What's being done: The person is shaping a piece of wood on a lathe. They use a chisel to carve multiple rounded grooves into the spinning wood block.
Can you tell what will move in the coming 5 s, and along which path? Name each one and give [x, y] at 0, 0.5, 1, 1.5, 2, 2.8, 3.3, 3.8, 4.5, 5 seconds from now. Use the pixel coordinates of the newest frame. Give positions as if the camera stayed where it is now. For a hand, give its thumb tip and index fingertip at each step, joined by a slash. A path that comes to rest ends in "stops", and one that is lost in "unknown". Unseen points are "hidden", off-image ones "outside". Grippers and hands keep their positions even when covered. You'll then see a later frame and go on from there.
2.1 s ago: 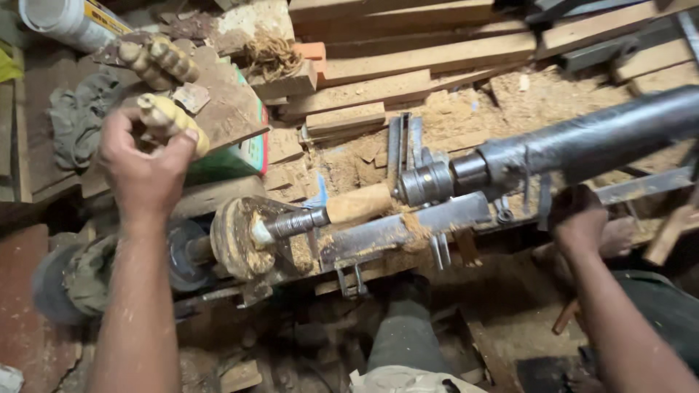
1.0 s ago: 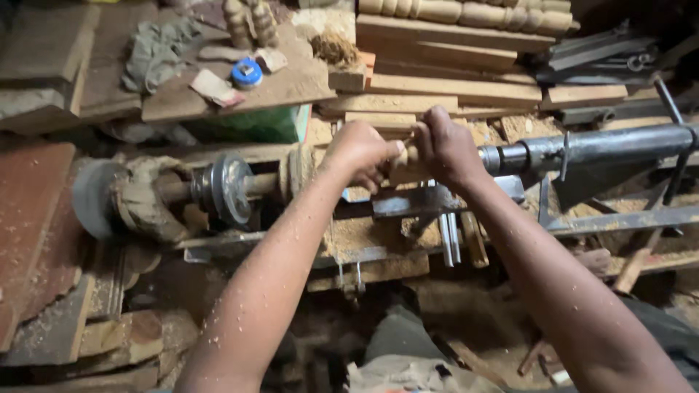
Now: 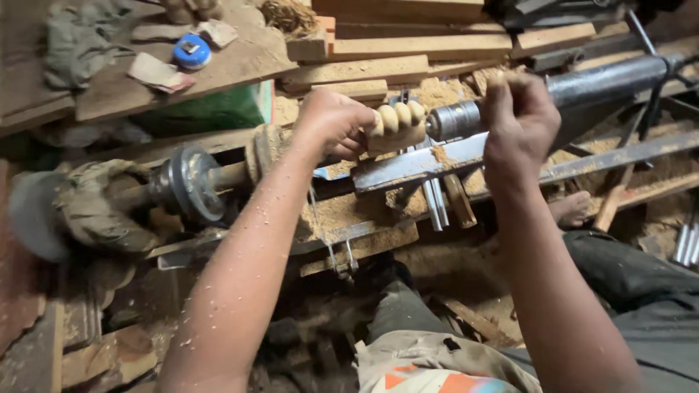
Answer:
beaded wooden sample piece: [395, 117] [403, 115] [406, 112] [406, 115] [407, 115] [408, 114] [407, 116] stops
small white chalk piece: hidden [439, 164] [397, 143] [400, 144] [403, 145] [416, 138] hidden hidden hidden hidden
right hand: [486, 85]/[483, 91] [440, 165]/[438, 156] [396, 144]/[405, 141] [397, 141]/[405, 138] [402, 149]/[409, 146] [414, 144]/[420, 143] [412, 141]/[419, 139] [410, 139]/[418, 138] [426, 135]/[433, 134] [427, 142]/[432, 142]

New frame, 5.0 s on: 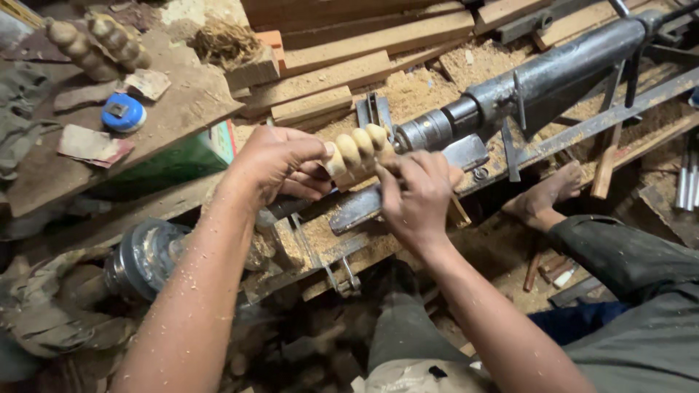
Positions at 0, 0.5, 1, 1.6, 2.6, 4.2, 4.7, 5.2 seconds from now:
beaded wooden sample piece: [356, 147] [356, 146] [356, 146] [356, 151] [285, 105] hidden hidden hidden
small white chalk piece: hidden hidden [390, 162] hidden [478, 202] hidden hidden hidden
chisel with white handle: hidden hidden hidden hidden hidden [550, 243] outside [532, 318]
left hand: [325, 148]/[326, 154] [325, 148]/[329, 154] [325, 148]/[328, 152] [324, 153]/[329, 153] [286, 140]/[287, 121] unknown
right hand: [380, 167]/[385, 166] [381, 165]/[387, 165] [391, 165]/[396, 165] [376, 163]/[384, 163] [481, 203]/[484, 205] [557, 264]/[563, 260] outside [552, 337]/[532, 327]

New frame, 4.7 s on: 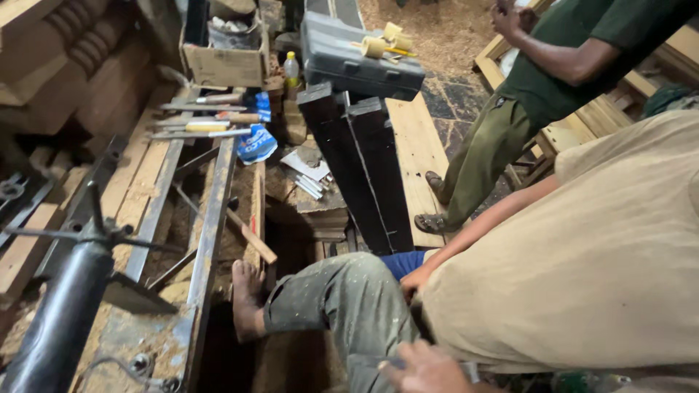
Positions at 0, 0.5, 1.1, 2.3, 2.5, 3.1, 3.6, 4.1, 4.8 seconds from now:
chisel with white handle: [410, 369] outside outside hidden hidden outside outside outside outside
right hand: [402, 380]/[383, 363] outside outside outside outside outside outside outside outside

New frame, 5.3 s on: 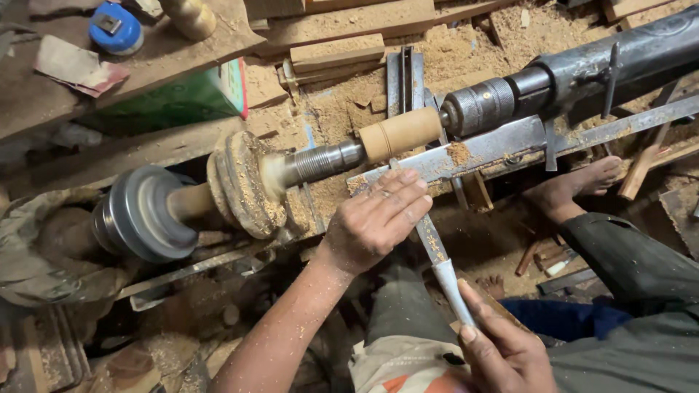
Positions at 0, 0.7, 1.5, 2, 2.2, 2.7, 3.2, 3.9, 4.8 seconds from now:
right hand: [466, 333]/[464, 290] [455, 332]/[452, 287] [452, 334]/[449, 287] [452, 335]/[452, 290] [458, 336]/[457, 295] [464, 331]/[460, 288] [464, 325]/[458, 282] [461, 332]/[459, 288] [448, 335]/[449, 292]

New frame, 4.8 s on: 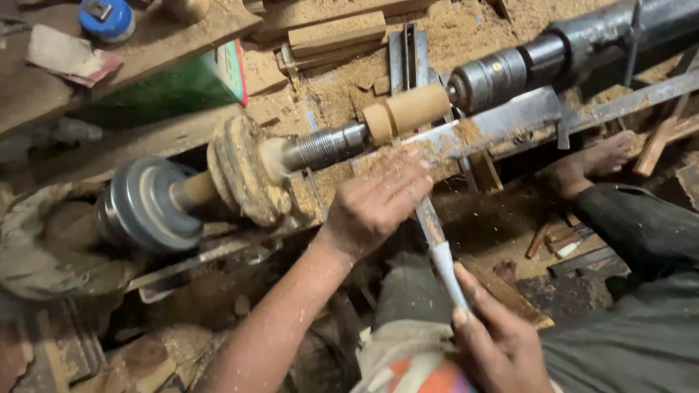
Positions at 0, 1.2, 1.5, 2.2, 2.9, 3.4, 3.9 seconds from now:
right hand: [460, 315]/[459, 272] [452, 318]/[456, 276] [451, 319]/[457, 278] [463, 316]/[467, 277] [475, 317]/[471, 273] [472, 311]/[472, 271] [471, 310]/[470, 270]

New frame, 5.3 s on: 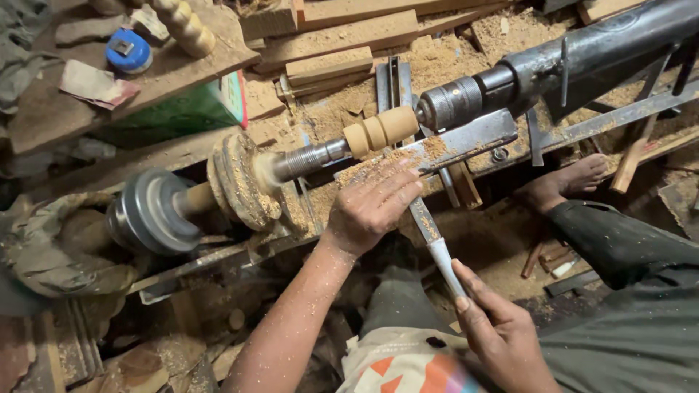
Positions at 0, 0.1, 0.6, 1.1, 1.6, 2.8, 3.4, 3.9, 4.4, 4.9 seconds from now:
chisel with white handle: [436, 241] [435, 242] [440, 244] [431, 220] [437, 236] [439, 243] [444, 244] stops
left hand: [404, 194]/[416, 184] [404, 193]/[416, 184] [408, 189]/[416, 183] [404, 181]/[415, 171] [419, 190]/[428, 179] [412, 192]/[423, 179] stops
right hand: [459, 305]/[457, 268] [458, 307]/[456, 269] [469, 304]/[471, 273] [436, 254]/[431, 225] [460, 297]/[457, 268] [464, 311]/[464, 280] [470, 307]/[463, 273] [472, 309]/[466, 275] [473, 313]/[468, 279] [480, 317]/[472, 283]

